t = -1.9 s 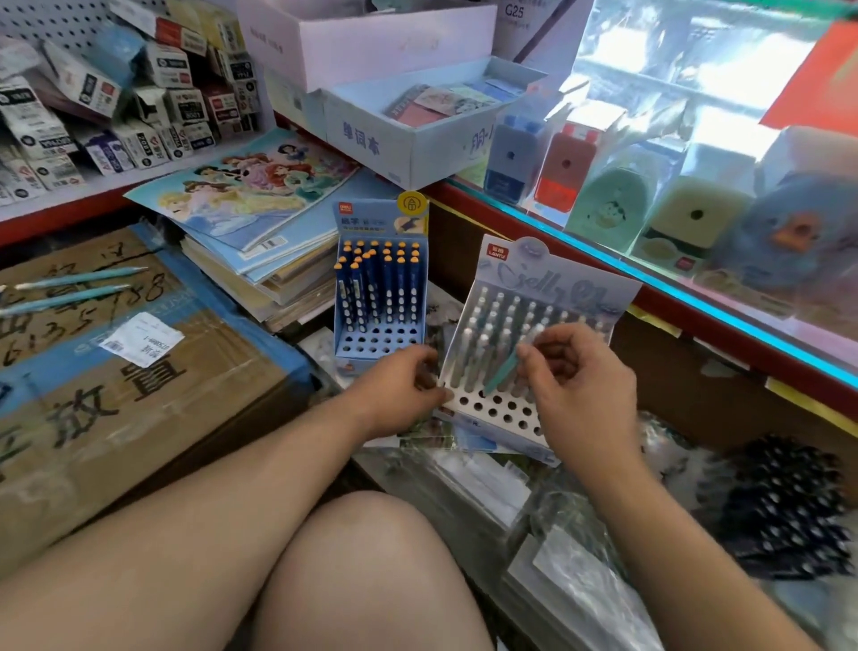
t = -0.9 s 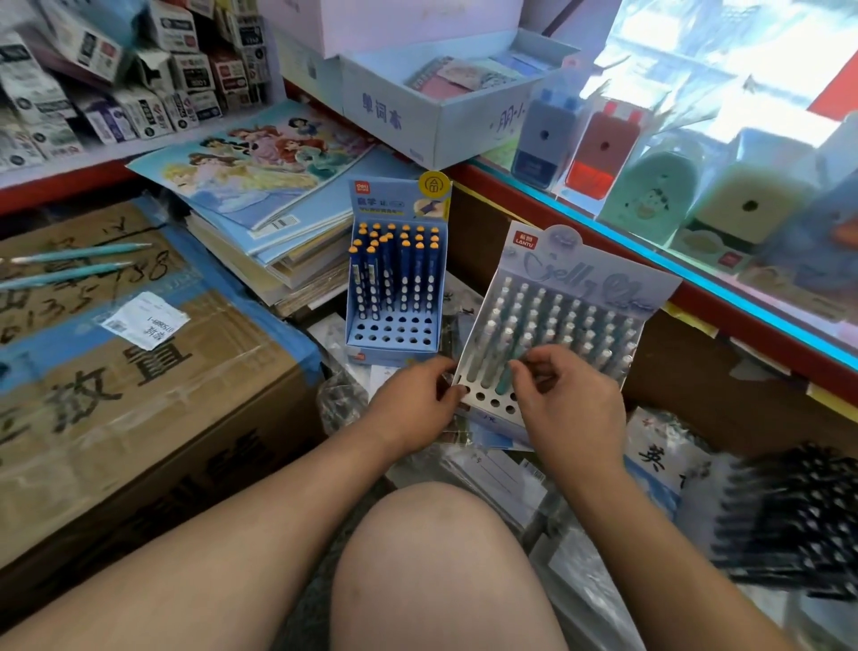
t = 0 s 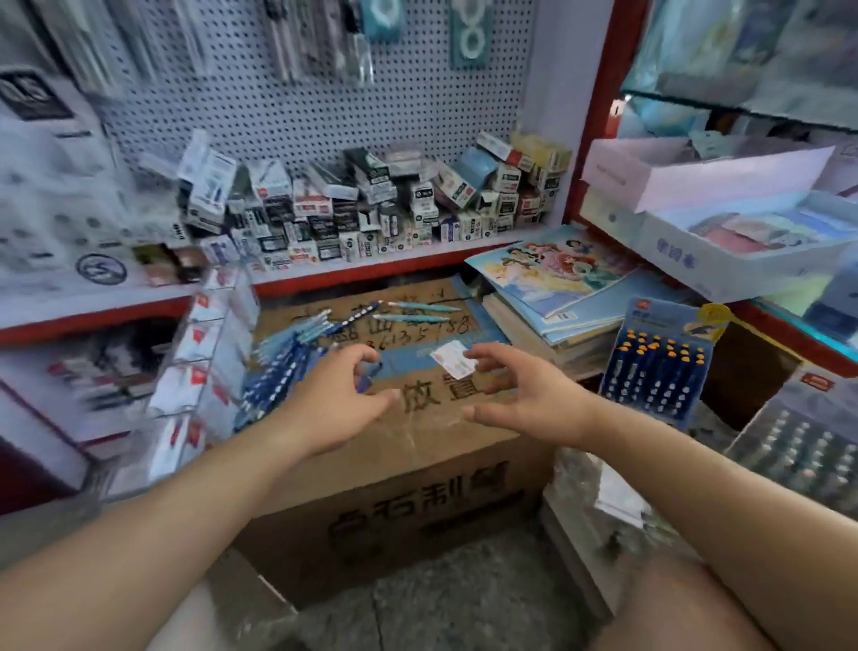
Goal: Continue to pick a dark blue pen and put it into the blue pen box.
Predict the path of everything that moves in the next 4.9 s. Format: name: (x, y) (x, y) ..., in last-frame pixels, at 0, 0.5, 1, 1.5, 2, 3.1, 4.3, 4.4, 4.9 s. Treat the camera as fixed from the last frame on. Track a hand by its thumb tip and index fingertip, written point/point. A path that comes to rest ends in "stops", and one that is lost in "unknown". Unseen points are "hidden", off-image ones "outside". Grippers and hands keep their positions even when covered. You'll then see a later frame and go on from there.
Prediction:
dark blue spotted pen: (341, 408) (341, 408) (341, 415) (349, 415) (303, 378) (306, 367) (308, 355) stops
dark blue spotted pen: hidden (332, 374) (332, 374) (332, 374) (332, 374) (358, 355) (313, 350) stops
dark blue spotted pen: (355, 317) (355, 317) (355, 317) (355, 317) (355, 317) (355, 317) (345, 325) (348, 331) (349, 293)
left hand: (403, 388)/(382, 356) (314, 408)/(291, 380) (310, 410)/(297, 383) (317, 415)/(320, 396) (301, 401)/(303, 402) (308, 390)/(311, 390) (320, 369)/(322, 362) stops
right hand: (461, 408)/(462, 350) (357, 416)/(359, 376) (351, 411)/(350, 393) (362, 413)/(364, 411) (351, 365)/(353, 359) (357, 357)/(366, 353) (352, 326)/(346, 318) (351, 329)/(344, 325) (348, 294)/(347, 297)

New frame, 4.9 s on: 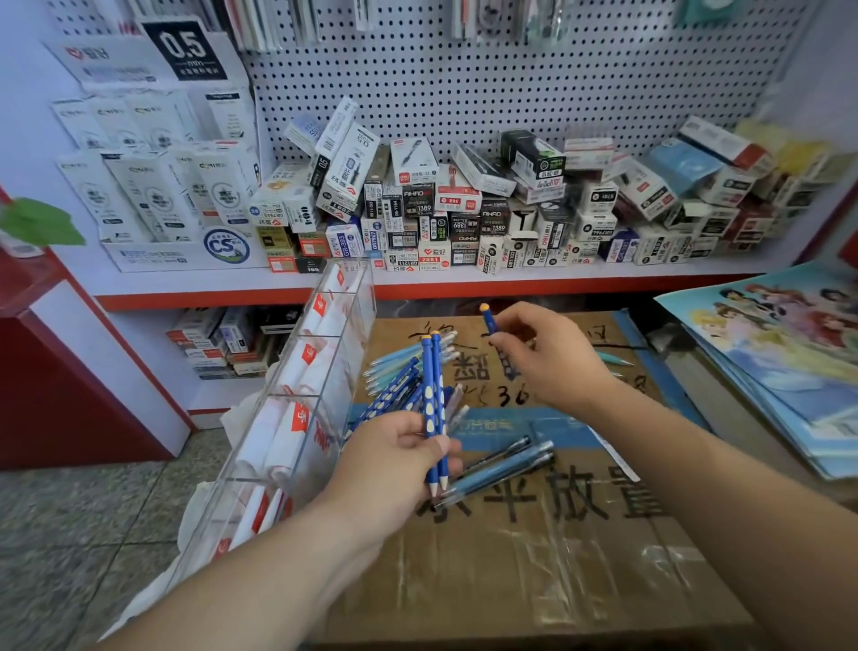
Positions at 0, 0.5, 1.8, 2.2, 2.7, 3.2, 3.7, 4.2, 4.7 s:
dark blue spotted pen: (430, 413) (460, 492) (384, 523) (387, 523) (402, 551) (402, 546) (364, 509) (368, 512) (371, 513)
dark blue spotted pen: (440, 411) (470, 490) (395, 517) (398, 515) (414, 544) (414, 537) (376, 501) (379, 505) (382, 506)
dark blue spotted pen: (492, 326) (483, 491) (403, 519) (409, 517) (424, 549) (424, 543) (383, 503) (386, 507) (389, 508)
dark blue spotted pen: hidden hidden (413, 431) (472, 403) (437, 545) (436, 536) (393, 498) stops
dark blue spotted pen: hidden hidden hidden hidden hidden hidden (421, 436) (428, 439) (439, 453)
left hand: (444, 440)/(449, 426) (491, 540)/(497, 504) (416, 556)/(418, 542) (418, 559)/(422, 538) (435, 599)/(445, 563) (439, 589)/(445, 542) (407, 541)/(406, 518) stops
right hand: (494, 331)/(491, 335) (470, 451)/(476, 463) (432, 412)/(422, 411) (481, 357)/(488, 369) (423, 470)/(435, 482) (413, 459)/(428, 468) (438, 435)/(432, 420) (442, 443)/(426, 429) (447, 456)/(439, 444)

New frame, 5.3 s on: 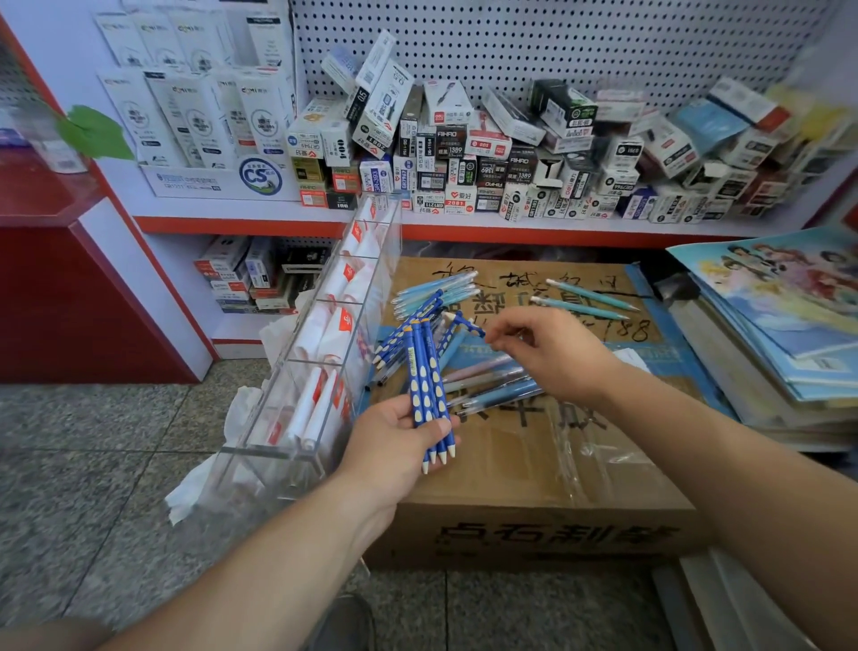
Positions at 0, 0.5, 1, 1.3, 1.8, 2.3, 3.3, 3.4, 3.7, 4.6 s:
dark blue spotted pen: (416, 397) (539, 404) (771, 485) (831, 486) (822, 487) (821, 498) (841, 519) stops
dark blue spotted pen: (425, 393) (551, 402) (788, 487) (849, 489) (839, 490) (840, 503) outside stops
dark blue spotted pen: (433, 393) (560, 403) (800, 493) outside (853, 496) (851, 510) outside stops
dark blue spotted pen: (441, 389) (569, 400) (816, 496) outside outside outside outside outside outside outside
dark blue spotted pen: (468, 323) (651, 417) outside outside outside outside hidden hidden hidden hidden
left hand: (447, 424)/(447, 401) (572, 444)/(579, 423) (804, 543)/(821, 520) (855, 550)/outside (857, 546)/outside (854, 560)/outside outside outside outside outside
right hand: (499, 337)/(487, 344) (641, 418)/(643, 406) outside outside outside outside outside outside outside outside

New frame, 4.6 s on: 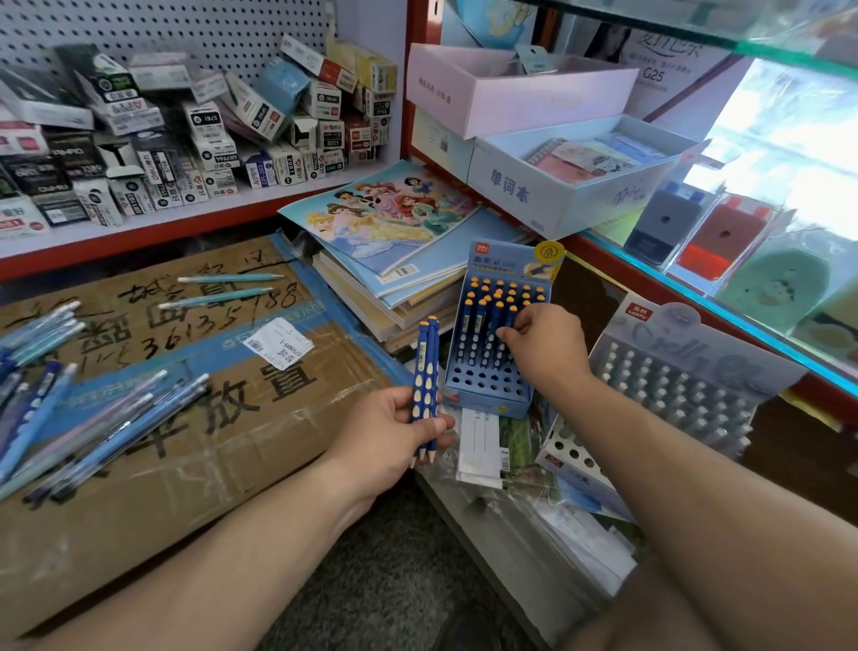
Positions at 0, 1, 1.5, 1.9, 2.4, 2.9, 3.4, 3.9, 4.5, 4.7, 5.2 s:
dark blue spotted pen: (420, 389) (427, 396) (430, 397) (433, 397) (452, 391) (442, 386) (446, 386) (445, 391) (446, 388) (446, 389) (460, 378)
dark blue spotted pen: (429, 385) (436, 392) (439, 391) (441, 392) (463, 384) (545, 329) (537, 339) (532, 338) (529, 340) (530, 343) hidden
dark blue spotted pen: (434, 389) (529, 327) (525, 333) (519, 340) hidden hidden hidden hidden hidden hidden hidden
left hand: (440, 423)/(445, 399) (451, 434)/(456, 412) (454, 436)/(457, 416) (455, 436)/(459, 415) (475, 435)/(478, 408) (464, 430)/(468, 400) (465, 431)/(469, 402) (466, 434)/(469, 409) (466, 432)/(468, 409) (465, 432)/(467, 409) (478, 422)/(473, 400)
right hand: (499, 328)/(512, 334) (534, 304)/(530, 309) (521, 316)/(535, 323) (513, 330)/(531, 338) (467, 350)/(463, 347) (553, 306)/(557, 297) (543, 316)/(545, 307) (546, 321)/(544, 313) (532, 309)/(526, 300) (539, 314)/(538, 312) (457, 340)/(455, 338)

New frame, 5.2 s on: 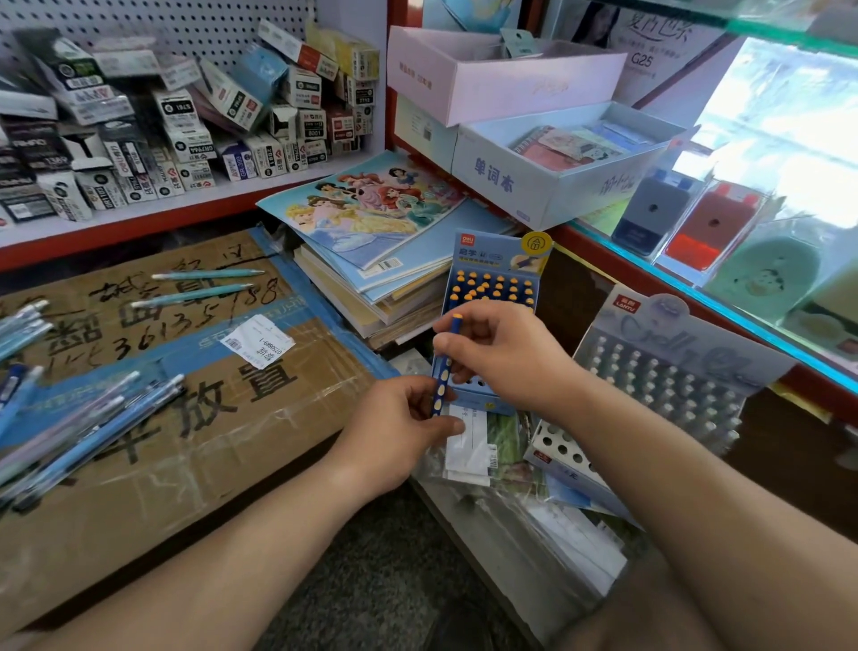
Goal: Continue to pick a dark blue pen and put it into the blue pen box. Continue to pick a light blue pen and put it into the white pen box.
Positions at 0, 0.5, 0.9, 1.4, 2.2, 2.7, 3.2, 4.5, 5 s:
dark blue spotted pen: (444, 375) (473, 325) (458, 322) (456, 330) hidden hidden hidden hidden hidden
pile of assorted pens: (23, 408) (23, 408) (23, 408) (23, 408) (23, 408) (23, 408) outside (52, 394) (129, 365)
left hand: (463, 420)/(458, 397) (430, 371)/(426, 346) (441, 377)/(430, 358) (445, 376)/(433, 358) (404, 357)/(402, 333) (75, 404)/(48, 368) (50, 345)/outside (105, 397)/(60, 349) (179, 363)/(147, 329)
right hand: (439, 336)/(438, 333) (475, 301)/(476, 299) (462, 300)/(466, 300) (451, 307)/(463, 303) (411, 308)/(425, 314) (164, 408)/(175, 409) (149, 314)/(165, 267) (156, 423)/(157, 338) (188, 397)/(202, 326)

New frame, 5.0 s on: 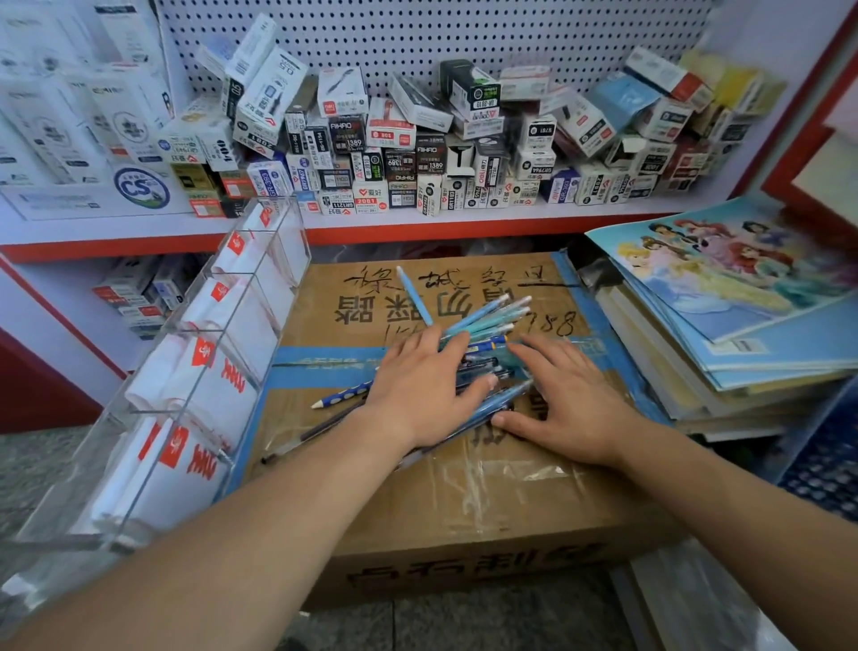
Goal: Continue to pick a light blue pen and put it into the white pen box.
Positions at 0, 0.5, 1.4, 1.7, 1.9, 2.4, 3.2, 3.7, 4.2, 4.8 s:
pile of assorted pens: (469, 365) (436, 382) (455, 390) (468, 392) stops
light blue pen with white cap: (483, 409) (483, 409) (483, 443) (498, 444) (503, 445) (425, 416) (448, 399) (423, 382) (423, 388) (427, 392)
teal pen with white cap: hidden hidden hidden hidden hidden (535, 373) (517, 373) (441, 371) stops
light blue pen with white cap: (416, 298) (406, 284) (416, 323) stops
left hand: (491, 373)/(465, 328) (442, 328)/(440, 303) (406, 368)/(413, 370) (409, 424)/(419, 427) (448, 425)/(456, 393) (438, 447)/(440, 443) (465, 449)/(468, 418) (458, 434)/(454, 400) (455, 439)/(452, 409) (457, 436)/(458, 411)
right hand: (498, 413)/(508, 341) (453, 343)/(462, 296) (515, 429)/(506, 410) (548, 433)/(547, 428) (539, 425)/(543, 420) (565, 374)/(563, 359) (510, 402)/(518, 405) (543, 355)/(537, 340) (541, 376)/(542, 365) (553, 386)/(561, 388)

